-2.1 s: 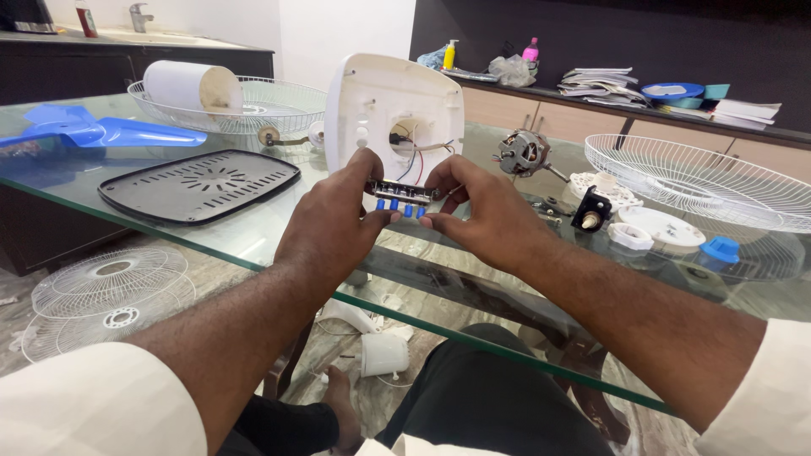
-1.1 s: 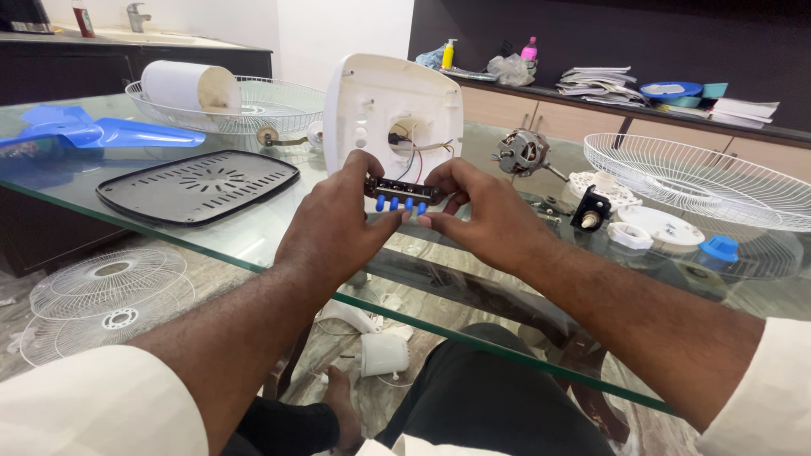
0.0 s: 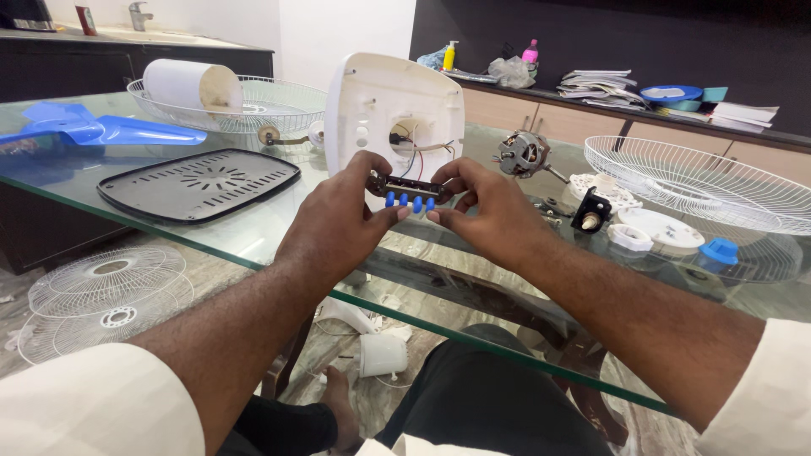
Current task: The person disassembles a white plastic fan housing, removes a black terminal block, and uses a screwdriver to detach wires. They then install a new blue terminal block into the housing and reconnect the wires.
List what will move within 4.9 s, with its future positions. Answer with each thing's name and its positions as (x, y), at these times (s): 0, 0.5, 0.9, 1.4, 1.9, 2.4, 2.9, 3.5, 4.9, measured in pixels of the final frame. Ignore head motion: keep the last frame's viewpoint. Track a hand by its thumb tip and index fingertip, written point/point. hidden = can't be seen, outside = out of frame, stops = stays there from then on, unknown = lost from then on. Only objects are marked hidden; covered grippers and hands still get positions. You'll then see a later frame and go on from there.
right hand: (429, 218)/(437, 188) (430, 220)/(435, 185) (429, 221)/(436, 186) (427, 222)/(435, 186) (424, 222)/(433, 189) (423, 219)/(431, 191) (419, 225)/(436, 192) (412, 222)/(439, 196) (418, 225)/(438, 197)

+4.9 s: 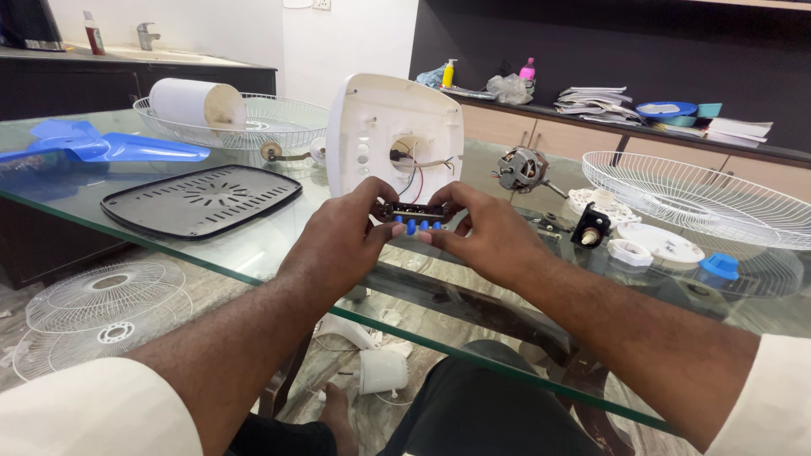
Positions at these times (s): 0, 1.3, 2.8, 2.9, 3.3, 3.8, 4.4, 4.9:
black switch block with blue buttons: (416, 215) (413, 211) (411, 246) stops
white plastic fan base housing: (397, 149) (397, 149) (397, 149) (397, 149) (381, 151) (379, 152) (381, 155) (372, 156)
left hand: (398, 226)/(390, 204) (413, 227)/(390, 198) (395, 219)/(386, 220) (387, 211)/(380, 211) (344, 191)/(324, 185) (319, 201)/(301, 171) (320, 201)/(305, 179) (309, 206)/(298, 186)
right hand: (419, 241)/(438, 213) (411, 230)/(434, 208) (471, 209)/(476, 208) (473, 209)/(481, 212) (461, 225)/(469, 230) (465, 236)/(473, 235) (465, 237)/(469, 236) (478, 222)/(485, 222)

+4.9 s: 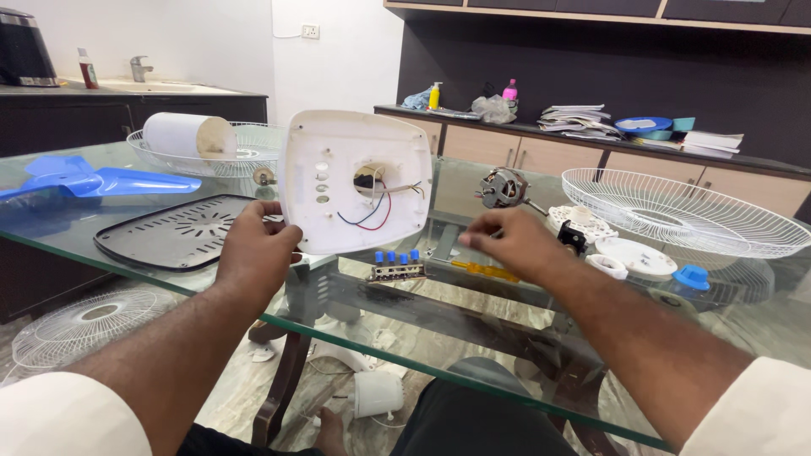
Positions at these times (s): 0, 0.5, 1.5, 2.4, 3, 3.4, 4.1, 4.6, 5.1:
black switch block with blue buttons: (398, 267) (398, 267) (398, 267) (397, 267) (396, 265) (403, 247) (363, 200) (360, 190) (359, 192)
white plastic fan base housing: (359, 181) (359, 179) (359, 179) (369, 185) (372, 186) (376, 183) stops
left hand: (298, 231)/(287, 212) (202, 182)/(236, 198) (246, 178)/(260, 204) (321, 231)/(318, 206) (326, 233)/(324, 199) (330, 233)/(329, 204) (337, 235)/(330, 195) stops
right hand: (463, 241)/(471, 240) (541, 199)/(499, 215) (516, 182)/(482, 199) (415, 274)/(409, 238) (411, 284)/(407, 249) (410, 244)/(407, 221) (370, 188)/(375, 170) (357, 171)/(365, 159) (355, 173)/(360, 168)

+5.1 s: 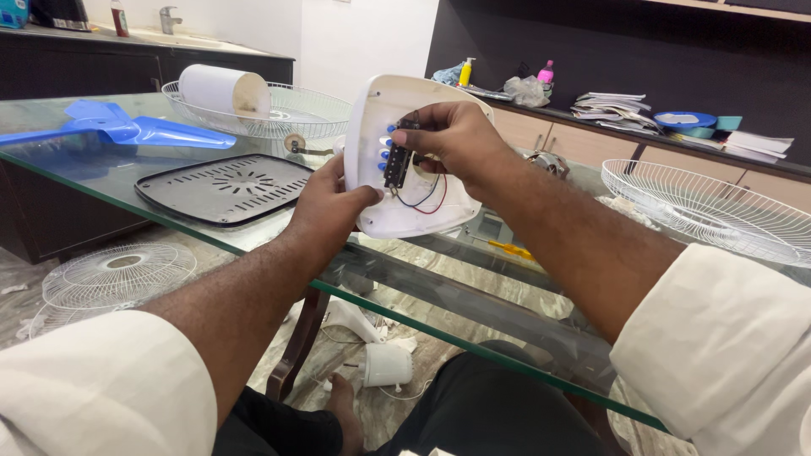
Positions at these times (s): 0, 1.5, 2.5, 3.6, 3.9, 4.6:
left hand: (378, 195)/(371, 158) (386, 191)/(374, 161) stops
right hand: (398, 137)/(402, 133) (404, 146)/(404, 148) (396, 152)/(396, 150) (392, 168)/(397, 167) stops

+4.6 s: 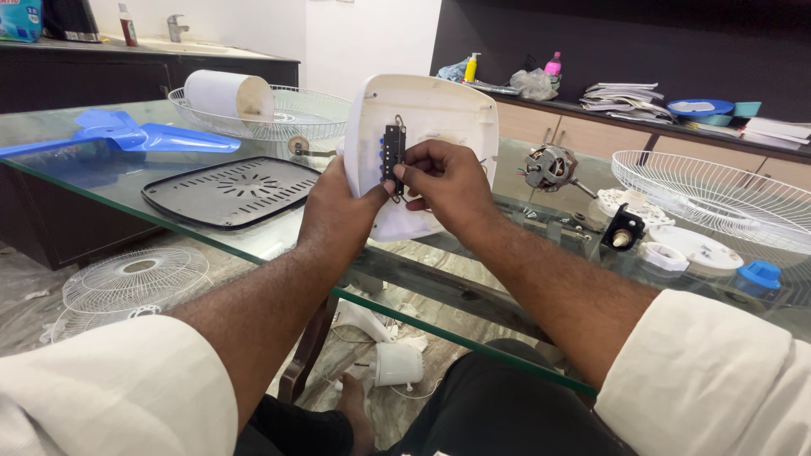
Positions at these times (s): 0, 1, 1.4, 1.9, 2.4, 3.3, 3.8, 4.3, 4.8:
left hand: (391, 185)/(372, 170) (388, 177)/(361, 147) (375, 166)/(361, 148) (390, 179)/(367, 151) (388, 182)/(367, 160) stops
right hand: (398, 170)/(400, 169) (397, 170)/(396, 168) (396, 169)/(396, 166) (395, 168)/(395, 168) (396, 168)/(396, 166) (396, 170)/(397, 168) (396, 170)/(397, 166) (392, 206)/(399, 162) (396, 205)/(399, 162)

